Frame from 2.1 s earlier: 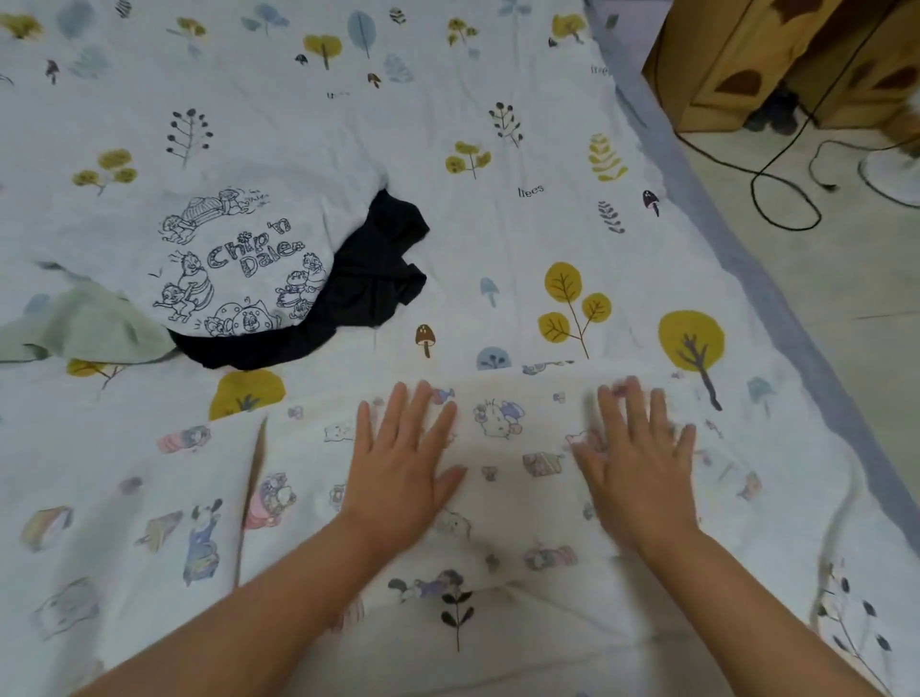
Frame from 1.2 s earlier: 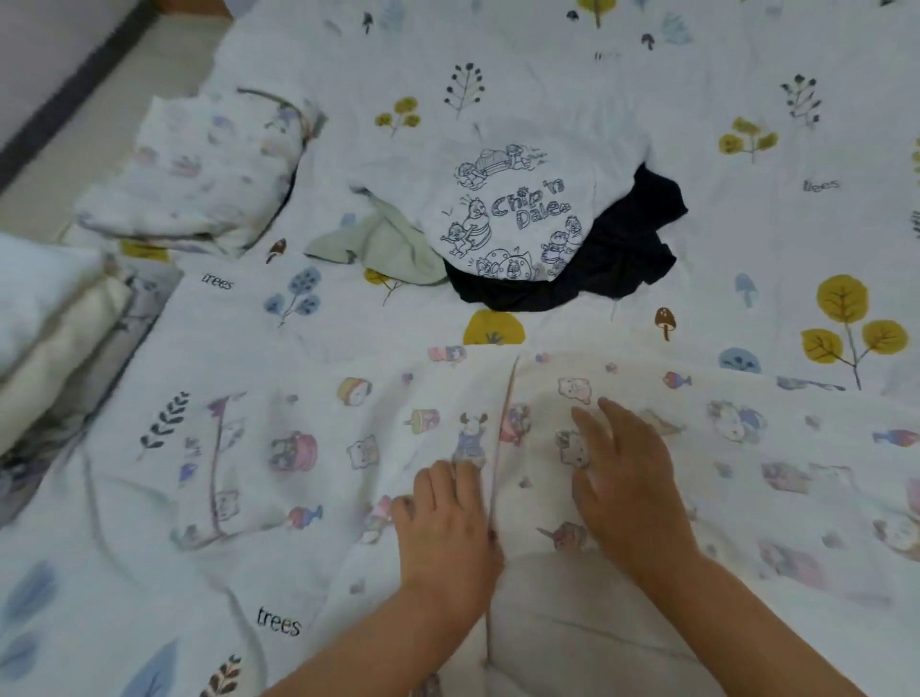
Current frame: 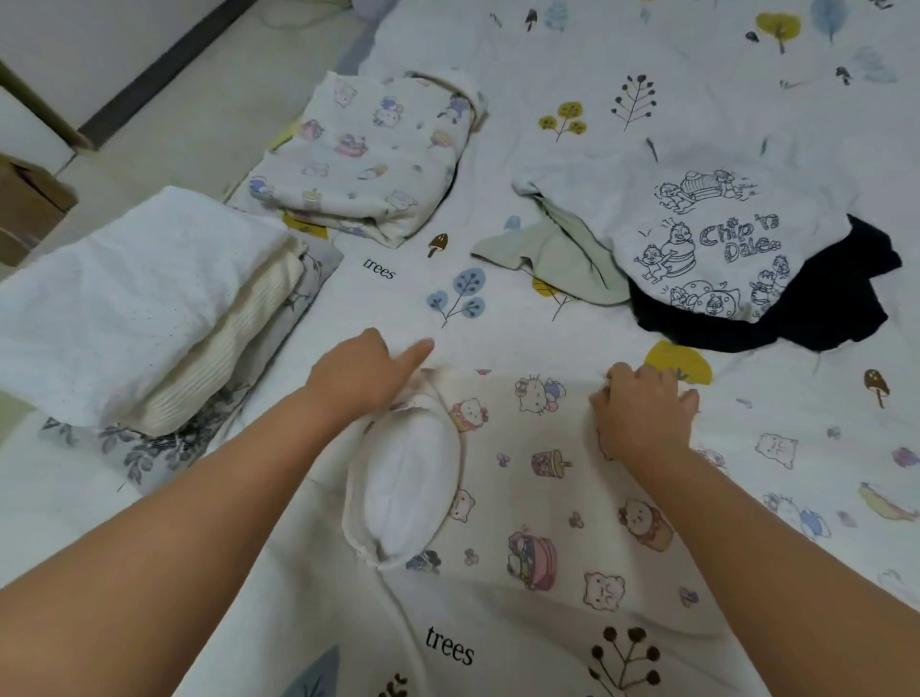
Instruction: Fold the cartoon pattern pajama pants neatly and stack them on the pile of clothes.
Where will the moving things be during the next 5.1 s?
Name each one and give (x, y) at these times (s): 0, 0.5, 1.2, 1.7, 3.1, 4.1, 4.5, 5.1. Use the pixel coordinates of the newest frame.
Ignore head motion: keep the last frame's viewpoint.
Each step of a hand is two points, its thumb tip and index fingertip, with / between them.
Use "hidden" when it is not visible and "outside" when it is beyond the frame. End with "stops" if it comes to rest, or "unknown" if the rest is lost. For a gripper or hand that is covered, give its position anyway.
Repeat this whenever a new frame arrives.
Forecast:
cartoon pattern pajama pants: (719, 503) (682, 491) (671, 469) (684, 465) (706, 469) (873, 547) (865, 553) (865, 553)
left hand: (425, 344)/(380, 352) (371, 340)/(396, 395) (341, 341)/(331, 385) (360, 365)/(327, 351) (476, 359)/(478, 348) (650, 431)/(633, 371) (715, 437)/(687, 377) (720, 451)/(711, 389)
right hand: (604, 386)/(616, 381) (591, 389)/(602, 367) (579, 372)/(613, 341) (588, 386)/(614, 352) (441, 388)/(447, 380) (808, 486)/(844, 454) (775, 454)/(789, 414) (730, 483)/(766, 450)

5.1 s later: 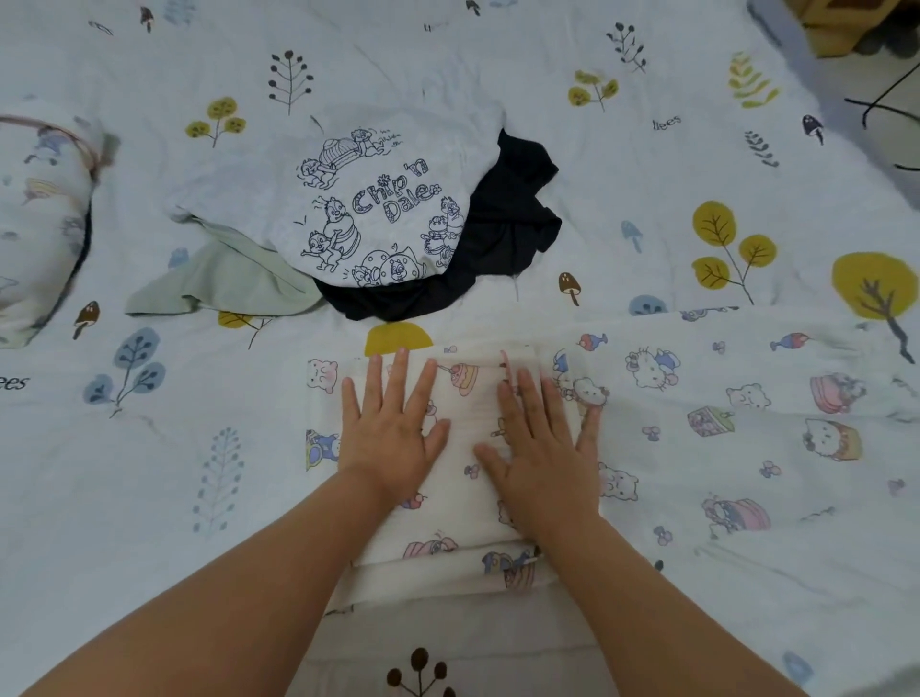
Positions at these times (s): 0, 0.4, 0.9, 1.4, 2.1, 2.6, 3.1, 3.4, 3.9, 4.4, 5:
cartoon pattern pajama pants: (604, 453) (604, 453) (567, 448) (631, 455) (456, 470) (456, 470) (488, 465) (528, 461) (536, 454) (520, 460) (496, 459)
left hand: (446, 417)/(428, 354) (563, 426)/(549, 365) (660, 478)/(631, 386) (641, 303)/(651, 320) (349, 382)/(316, 336) (452, 438)/(421, 376) (559, 331)/(543, 313) (529, 285)/(525, 293) (515, 276)/(511, 278) (509, 291)/(505, 278) (538, 389)/(525, 326)
right hand: (479, 439)/(508, 386) (589, 415)/(585, 381) (900, 418)/(886, 446) (820, 361)/(855, 350) (511, 428)/(519, 371) (540, 436)/(560, 379) (619, 475)/(608, 439) (666, 492)/(672, 509) (709, 525)/(706, 531) (656, 523)/(686, 535) (575, 474)/(607, 438)

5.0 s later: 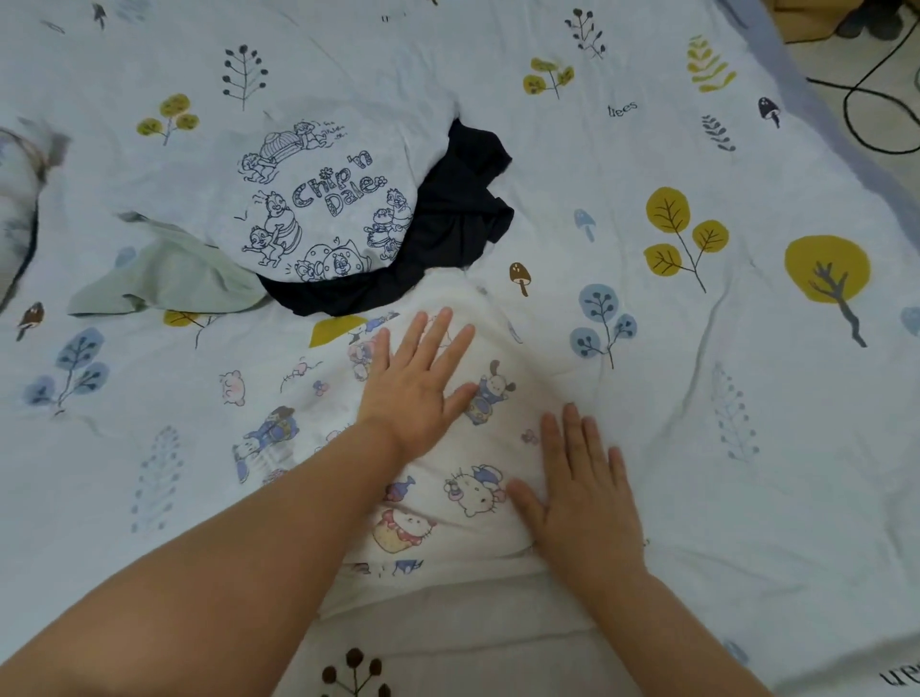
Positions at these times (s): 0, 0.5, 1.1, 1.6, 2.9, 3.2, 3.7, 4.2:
cartoon pattern pajama pants: (417, 453) (417, 453) (413, 456) (338, 484) (331, 510) (284, 513) outside outside
left hand: (476, 382)/(468, 319) (374, 424)/(362, 361) (291, 447)/(273, 473) (276, 441)/(274, 462) (261, 480)/(250, 429) (205, 475)/(162, 401) outside outside
right hand: (517, 466)/(556, 429) (388, 560)/(403, 495) (514, 408)/(530, 411) (333, 443)/(336, 395) (348, 459)/(370, 411) (314, 456)/(324, 407) outside outside

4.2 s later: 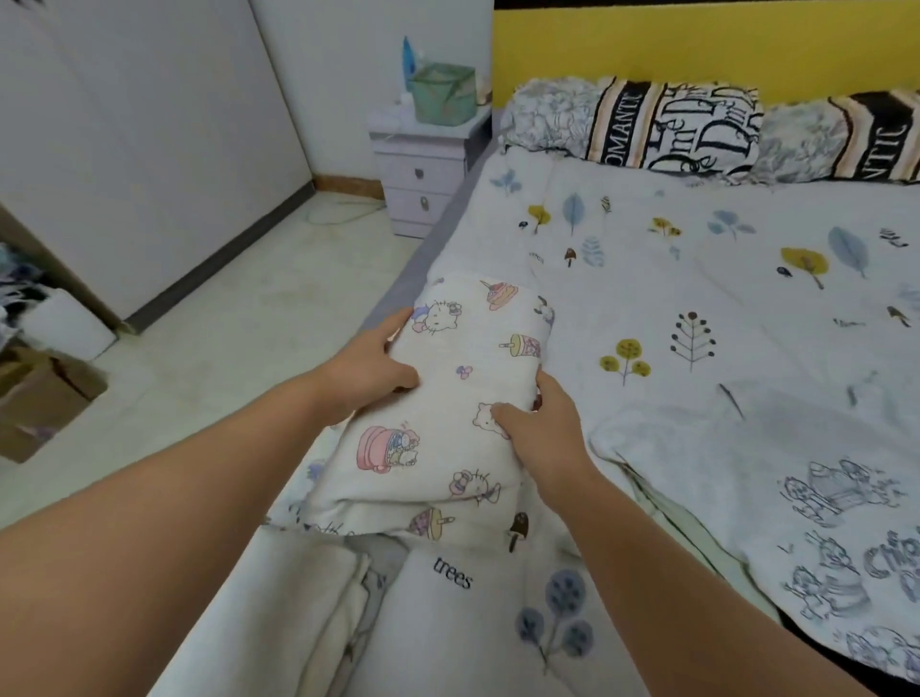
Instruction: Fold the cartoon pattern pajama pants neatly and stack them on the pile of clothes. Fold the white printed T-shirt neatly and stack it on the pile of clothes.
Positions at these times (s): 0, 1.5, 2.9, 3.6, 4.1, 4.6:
cartoon pattern pajama pants: (446, 410) (395, 385) stops
white Chip 'n Dale T-shirt: (841, 539) (841, 539) (850, 522) outside outside outside
left hand: (414, 376)/(422, 308) (462, 428)/(476, 427) (897, 579)/(873, 585) outside (715, 617)/(705, 589) (816, 624)/(816, 632)
right hand: (497, 403)/(504, 367) (486, 464)/(467, 463) outside unknown

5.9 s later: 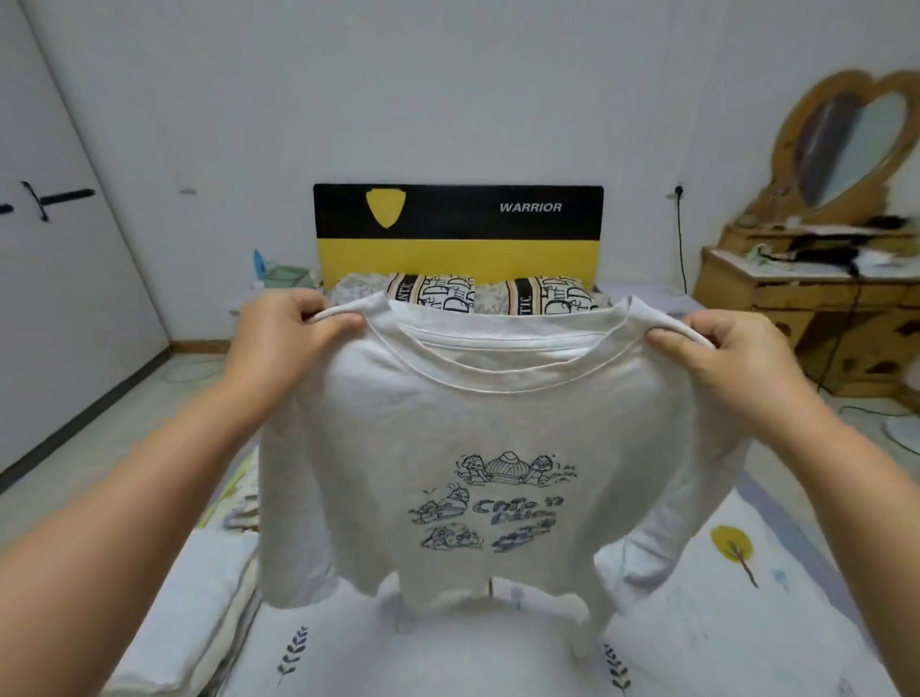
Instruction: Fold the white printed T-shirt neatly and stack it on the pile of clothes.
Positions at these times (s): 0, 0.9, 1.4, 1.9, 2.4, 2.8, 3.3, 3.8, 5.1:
white Chip 'n Dale T-shirt: (503, 503) (493, 639) (506, 593) (501, 613) (496, 644) (496, 645) (520, 625) (518, 629) (501, 647)
left hand: (363, 311)/(342, 338) (410, 455)/(392, 472) (428, 475)/(417, 489) (433, 486)/(428, 487) (498, 556)/(491, 534) (518, 539)/(519, 529) (577, 523)/(575, 523) (578, 526)/(578, 527) (539, 576)/(533, 567)
right hand: (645, 328)/(657, 360) (587, 485)/(622, 504) (575, 493)/(576, 505) (553, 502)/(560, 508) (519, 556)/(525, 537) (598, 555)/(600, 543) (635, 545)/(642, 548) (637, 568)/(637, 565) (574, 532)/(578, 533)

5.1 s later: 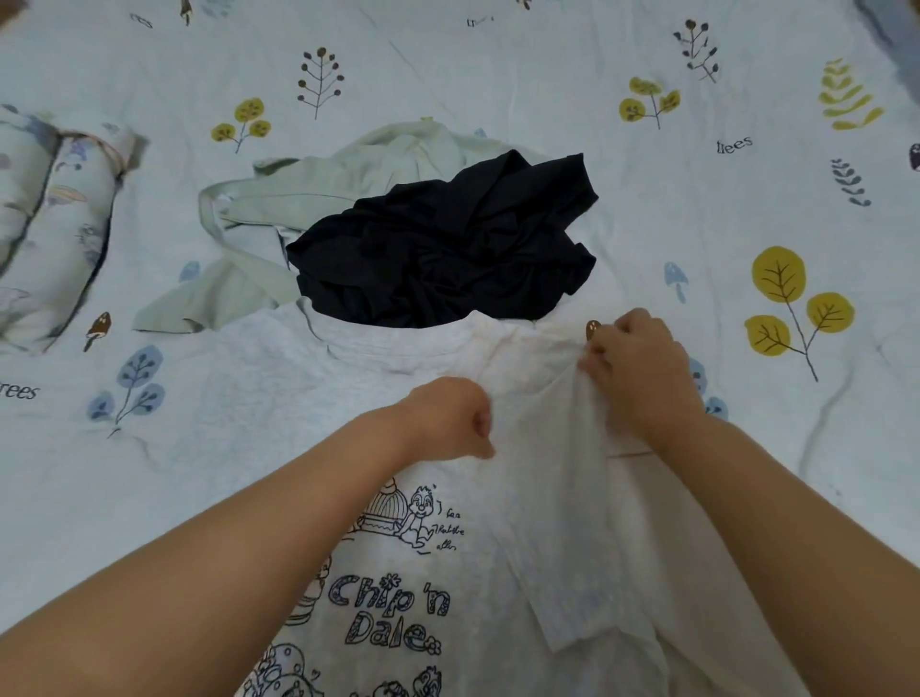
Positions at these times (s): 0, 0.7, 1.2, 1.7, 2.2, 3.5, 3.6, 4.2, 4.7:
white Chip 'n Dale T-shirt: (395, 589) (410, 589) (410, 589) (401, 584) (345, 594) (374, 590) stops
left hand: (492, 446)/(478, 436) (522, 447)/(520, 377) (199, 426)/(215, 404) (261, 456)/(229, 472) (51, 406)/(6, 435) (124, 508)/(162, 495) (165, 514)/(183, 463) (163, 525)/(185, 501) (203, 664)/(238, 647)
right hand: (585, 351)/(594, 349) (525, 429)/(553, 394) (403, 483)/(383, 464) (223, 355)/(217, 341) (175, 308)/(165, 316) (236, 414)/(234, 358) (188, 435)/(217, 379) (246, 493)/(230, 446) outside/(313, 677)

